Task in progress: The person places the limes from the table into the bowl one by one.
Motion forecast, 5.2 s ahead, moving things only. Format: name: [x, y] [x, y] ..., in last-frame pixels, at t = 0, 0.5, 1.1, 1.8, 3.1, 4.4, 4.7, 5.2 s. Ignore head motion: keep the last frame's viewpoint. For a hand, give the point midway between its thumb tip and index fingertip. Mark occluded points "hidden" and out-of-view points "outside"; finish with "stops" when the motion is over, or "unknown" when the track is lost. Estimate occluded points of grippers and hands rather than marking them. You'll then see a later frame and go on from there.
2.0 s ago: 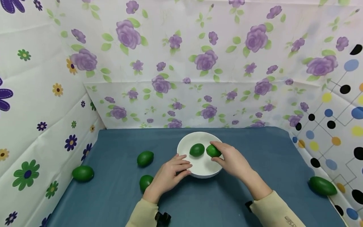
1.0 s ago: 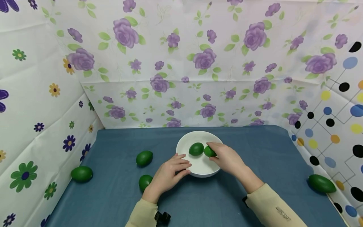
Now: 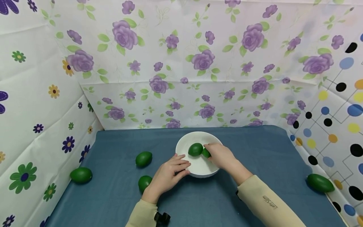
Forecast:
right hand: [203, 152] [203, 152] [204, 153] [203, 151] [203, 152] [215, 153] [220, 153] [232, 154]

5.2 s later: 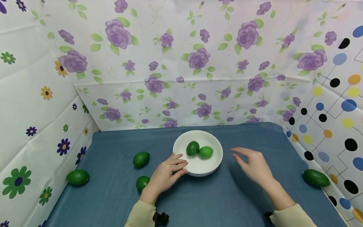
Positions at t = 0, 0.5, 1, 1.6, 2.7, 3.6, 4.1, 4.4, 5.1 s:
right hand: [229, 152] [242, 156] [254, 161] [285, 163] [307, 172] [304, 174] stops

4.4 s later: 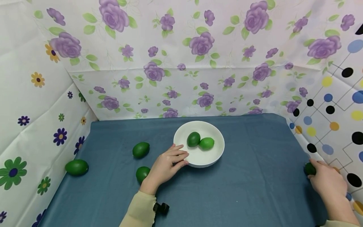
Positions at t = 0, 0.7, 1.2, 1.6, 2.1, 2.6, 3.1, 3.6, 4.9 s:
large dark green lime: [315, 170] [315, 170] [315, 170] [315, 170] [312, 169] [309, 169] [298, 167] [290, 163] [273, 159]
right hand: [306, 167] [305, 168] [306, 168] [306, 167] [303, 167] [299, 166] [287, 163] [278, 159] [261, 156]

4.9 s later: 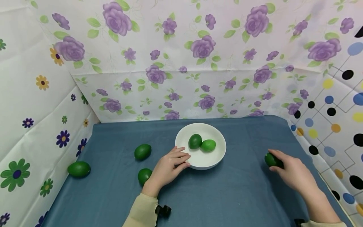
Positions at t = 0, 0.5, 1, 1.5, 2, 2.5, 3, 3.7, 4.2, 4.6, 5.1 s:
large dark green lime: [275, 161] [267, 159] [260, 156] [253, 153] [246, 149] [238, 145] [223, 145] [213, 149] [209, 150] [208, 152] [208, 153]
right hand: [263, 157] [256, 156] [249, 154] [242, 150] [236, 146] [230, 143] [215, 143] [204, 148] [202, 150] [201, 153] [202, 154]

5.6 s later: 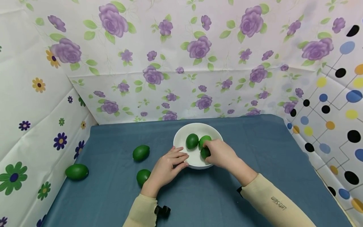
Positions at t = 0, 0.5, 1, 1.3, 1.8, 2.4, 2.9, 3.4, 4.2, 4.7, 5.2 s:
left hand: [186, 159] [187, 159] [187, 159] [187, 159] [187, 159] [187, 159] [187, 159] [165, 164] [150, 177] stops
right hand: [202, 153] [204, 149] [204, 148] [202, 147] [207, 149] [213, 151] [213, 155] stops

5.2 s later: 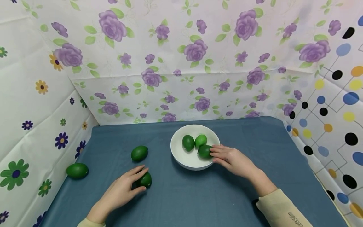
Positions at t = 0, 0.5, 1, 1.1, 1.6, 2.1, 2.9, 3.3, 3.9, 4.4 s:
dark green lime: [143, 180] [144, 180] [144, 180] [144, 179] [144, 180] [144, 179] [146, 171] [147, 164] [153, 160] [161, 158]
left hand: [147, 177] [148, 176] [148, 176] [148, 176] [148, 175] [148, 175] [148, 168] [149, 162] [155, 157] [163, 156]

